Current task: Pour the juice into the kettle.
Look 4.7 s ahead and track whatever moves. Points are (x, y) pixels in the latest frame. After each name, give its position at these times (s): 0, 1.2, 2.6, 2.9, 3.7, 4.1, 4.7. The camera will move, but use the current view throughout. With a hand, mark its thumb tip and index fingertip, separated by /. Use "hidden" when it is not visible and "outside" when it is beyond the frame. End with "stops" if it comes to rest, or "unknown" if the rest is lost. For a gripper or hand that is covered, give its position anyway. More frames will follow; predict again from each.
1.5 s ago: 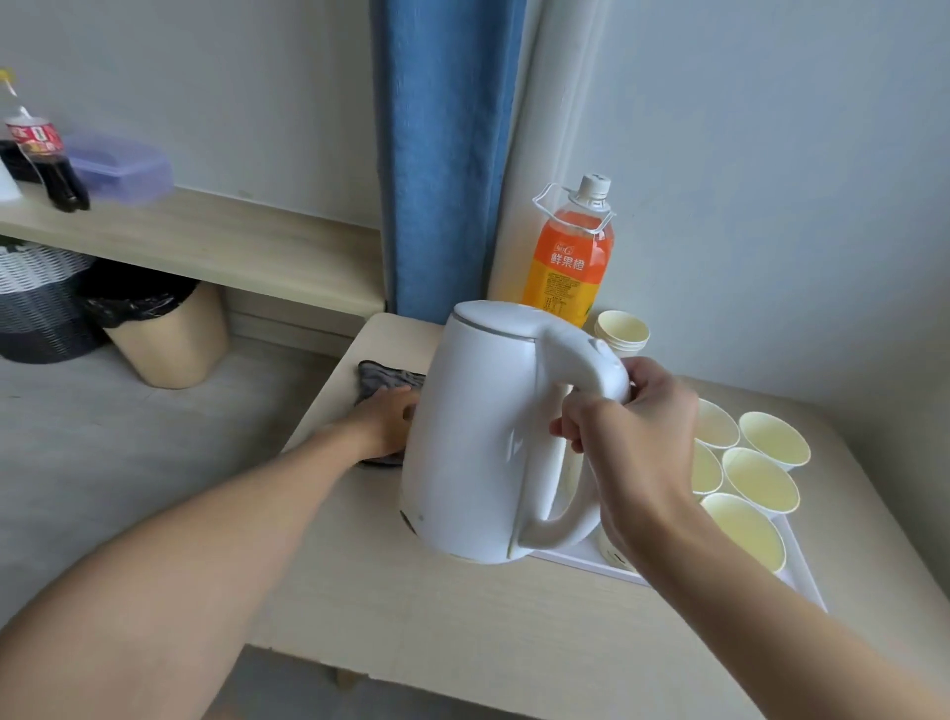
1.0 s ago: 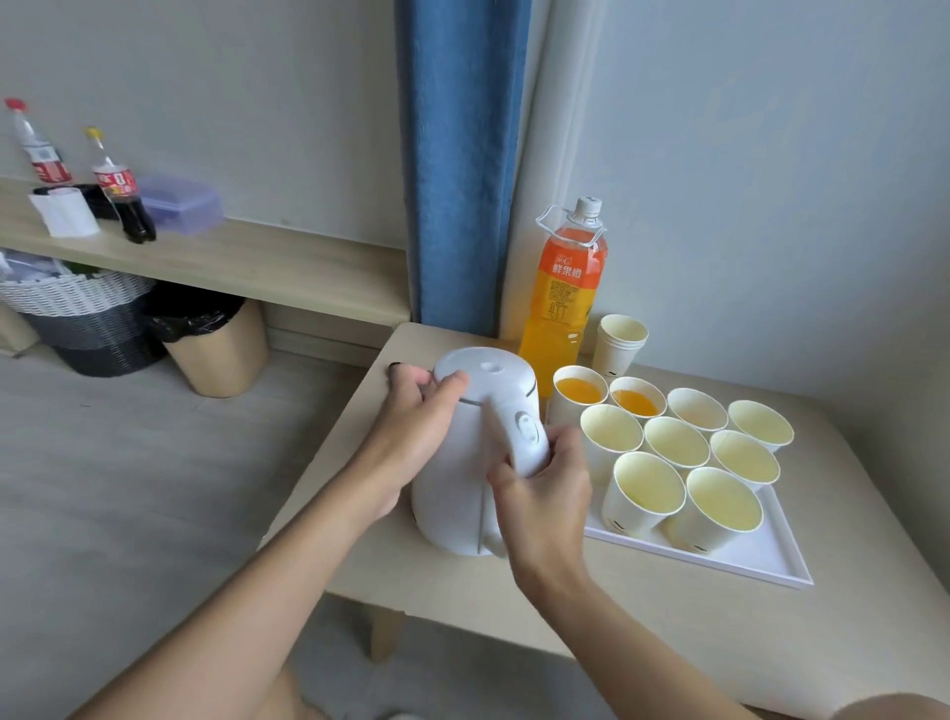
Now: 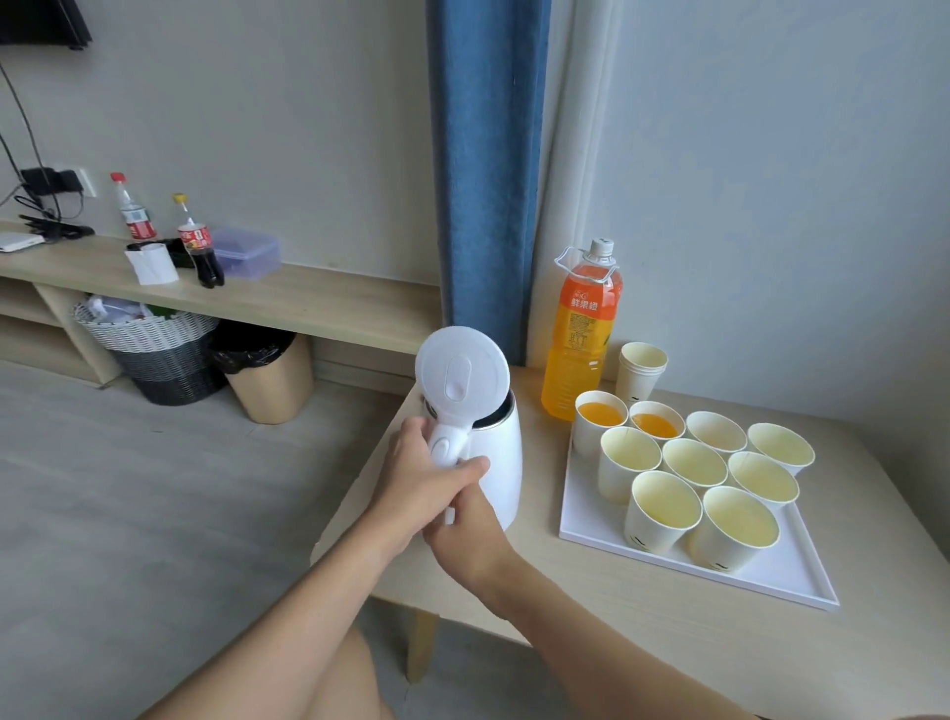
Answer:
large orange juice bottle: (582, 337) (575, 337) (642, 568) (625, 553) (627, 546) (627, 548) (635, 546)
white bottle cap: (601, 246) hidden hidden hidden (647, 408) stops
left hand: (486, 463)/(444, 430) (426, 427)/(443, 399) (684, 552)/(628, 425) (662, 538)/(630, 425) (674, 517)/(653, 414) (680, 521)/(657, 410) (671, 519)/(655, 415)
right hand: (436, 505)/(417, 470) (573, 247)/(593, 254) (610, 395)/(646, 392) (607, 399)/(634, 399) (624, 409)/(644, 404) (623, 411)/(618, 396) (632, 409)/(633, 400)

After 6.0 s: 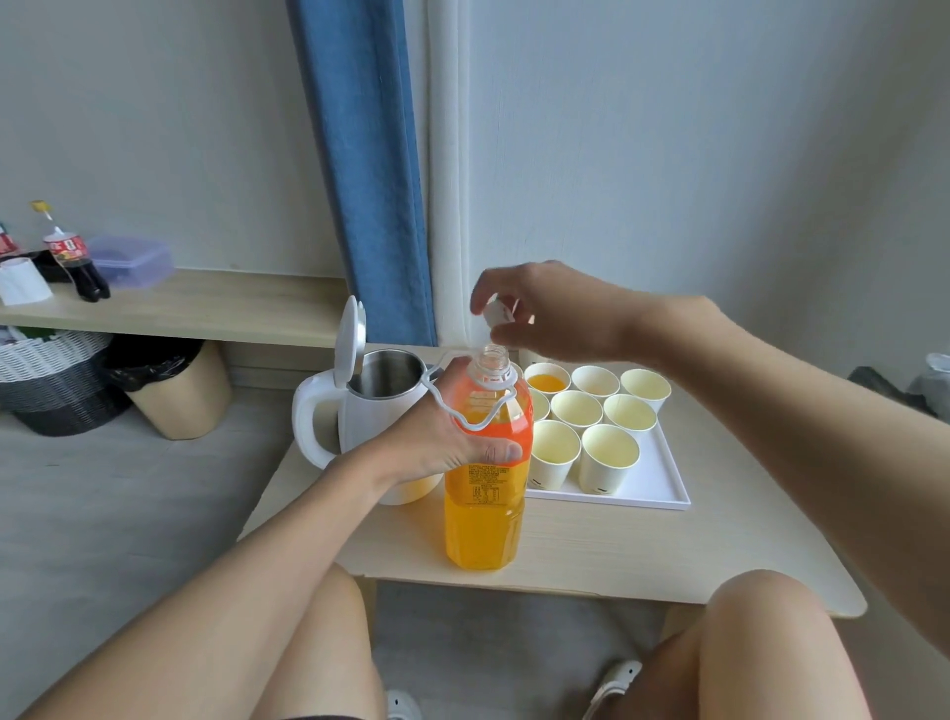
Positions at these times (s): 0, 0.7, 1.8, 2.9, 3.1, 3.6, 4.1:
large orange juice bottle: (487, 472) (486, 460) (516, 474) (536, 473) (541, 469) (540, 447) (541, 444)
white bottle cap: (497, 313) (561, 523) hidden (542, 523) stops
left hand: (529, 450)/(507, 367) (516, 507)/(477, 425) (531, 487)/(522, 440) (465, 408)/(429, 392) (461, 412)/(438, 398) (447, 396)/(436, 389) (446, 395)/(442, 391)
right hand: (495, 330)/(473, 312) (562, 525)/(560, 514) (499, 516)/(532, 403) (488, 486)/(507, 366) (486, 483)/(500, 366) (485, 464)/(484, 351) (483, 467)/(480, 350)

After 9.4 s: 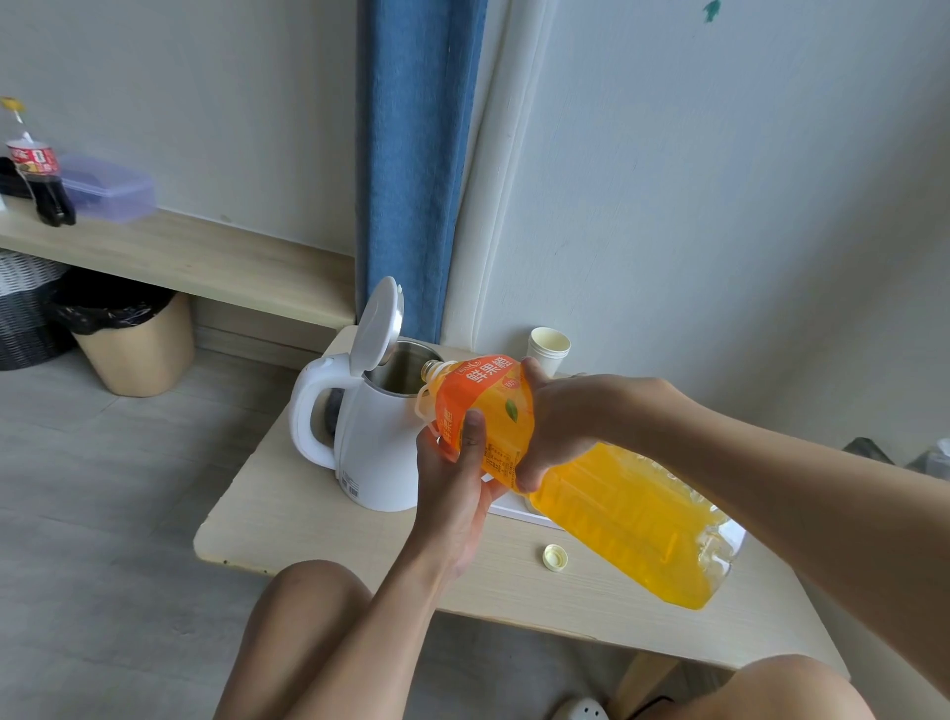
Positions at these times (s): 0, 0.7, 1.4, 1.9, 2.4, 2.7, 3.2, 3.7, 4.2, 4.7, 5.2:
right hand: (515, 493)/(512, 363) (515, 491)/(507, 366) (516, 492)/(509, 367) (516, 491)/(510, 367) (515, 489)/(507, 368) (516, 491)/(508, 366) (516, 496)/(508, 370) (518, 494)/(503, 377) (519, 488)/(509, 385) (518, 488)/(504, 384) (517, 489)/(500, 394)

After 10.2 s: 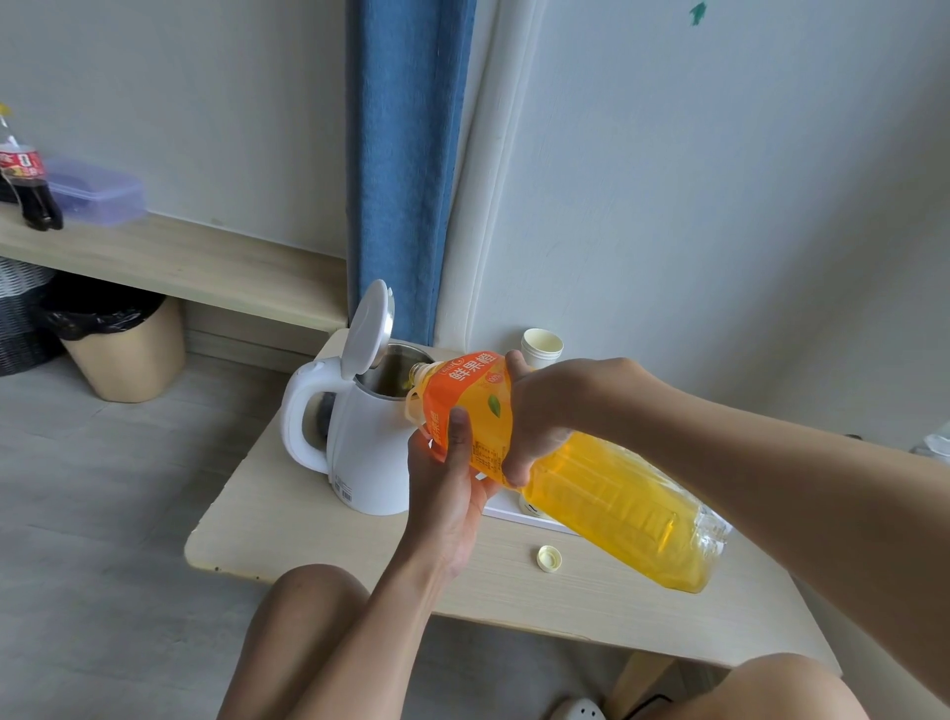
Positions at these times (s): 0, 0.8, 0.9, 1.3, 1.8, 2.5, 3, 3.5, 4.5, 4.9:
large orange juice bottle: (558, 463) (555, 468) (555, 468) (554, 469) (550, 468) (551, 469) (551, 468) (553, 469) (552, 473) (545, 482)
left hand: (459, 409)/(474, 402) (466, 400)/(460, 399) (467, 400)/(459, 397) (465, 402)/(457, 397) (459, 399)/(454, 398) (461, 400)/(457, 395) (462, 399)/(459, 393) (464, 399)/(456, 396) (469, 401)/(458, 395) (465, 400)/(441, 392)
right hand: (508, 485)/(502, 382) (506, 491)/(504, 363) (503, 492)/(503, 364) (502, 489)/(499, 366) (498, 486)/(492, 373) (499, 488)/(496, 366) (498, 486)/(497, 377) (501, 485)/(499, 367) (496, 492)/(503, 356) (483, 494)/(509, 357)

